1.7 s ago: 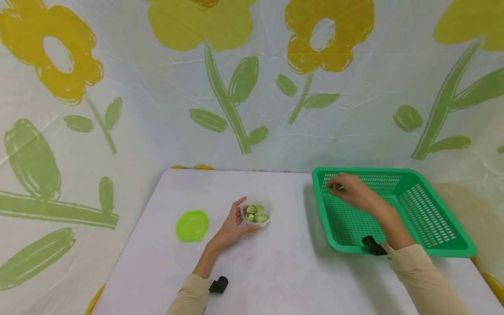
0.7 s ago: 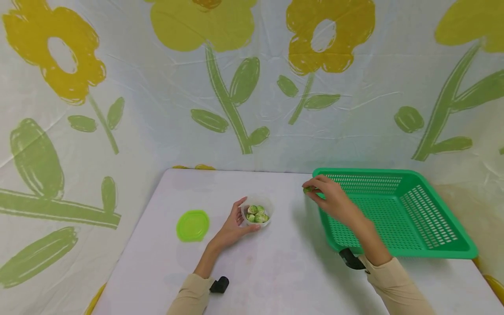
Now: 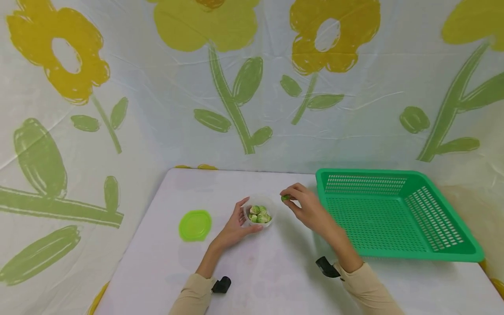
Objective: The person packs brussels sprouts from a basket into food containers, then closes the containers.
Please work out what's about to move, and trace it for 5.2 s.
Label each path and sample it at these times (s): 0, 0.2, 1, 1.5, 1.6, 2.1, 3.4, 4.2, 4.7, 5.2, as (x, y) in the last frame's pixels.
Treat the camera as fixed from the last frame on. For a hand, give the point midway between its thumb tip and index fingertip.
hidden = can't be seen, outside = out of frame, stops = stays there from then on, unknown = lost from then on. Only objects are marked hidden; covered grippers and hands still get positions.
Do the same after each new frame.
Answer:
brussels sprout: (285, 198) (280, 200) (265, 210) stops
left hand: (255, 212) (256, 212) (256, 212) (256, 212) (255, 212) (256, 212) (255, 209) (246, 209) (232, 213) (211, 216)
right hand: (283, 202) (277, 203) (265, 211) stops

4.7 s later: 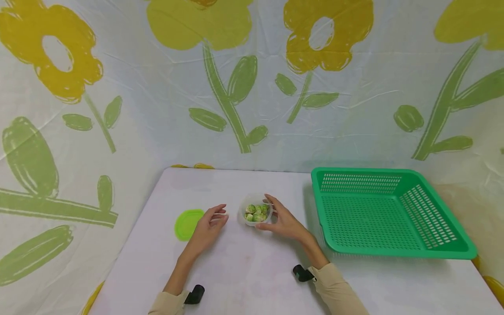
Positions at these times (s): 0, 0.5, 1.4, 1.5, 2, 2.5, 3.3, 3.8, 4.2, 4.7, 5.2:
lime green container lid: (191, 225) (191, 225) (191, 225) (191, 225) (192, 225) (191, 226) (202, 223) (216, 214) (230, 209) (243, 206) (253, 206)
left hand: (228, 213) (207, 215) (177, 226) (176, 228) (175, 228) (175, 231) (188, 226) (202, 216) (217, 210) (229, 207) (240, 207)
right hand: (262, 210) (262, 210) (262, 210) (262, 211) (262, 210) (262, 211) (266, 207) (275, 199) (270, 198) (263, 199) (269, 202)

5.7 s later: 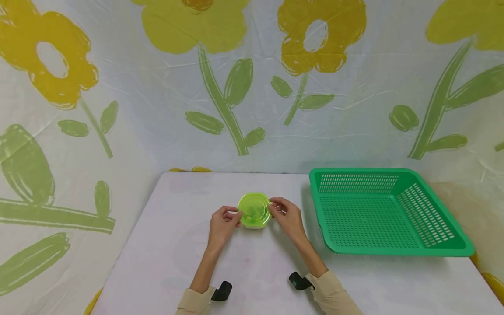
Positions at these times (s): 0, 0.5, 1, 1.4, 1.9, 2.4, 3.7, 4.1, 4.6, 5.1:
left hand: (241, 213) (240, 214) (241, 214) (241, 214) (242, 214) (241, 208) (243, 203) stops

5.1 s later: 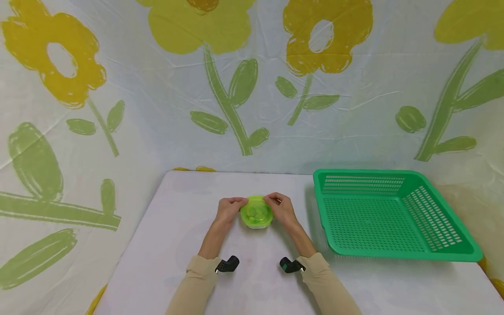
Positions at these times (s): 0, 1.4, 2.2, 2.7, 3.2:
left hand: (247, 201) (246, 207) stops
right hand: (265, 200) (267, 204) (268, 210) (270, 209) unknown

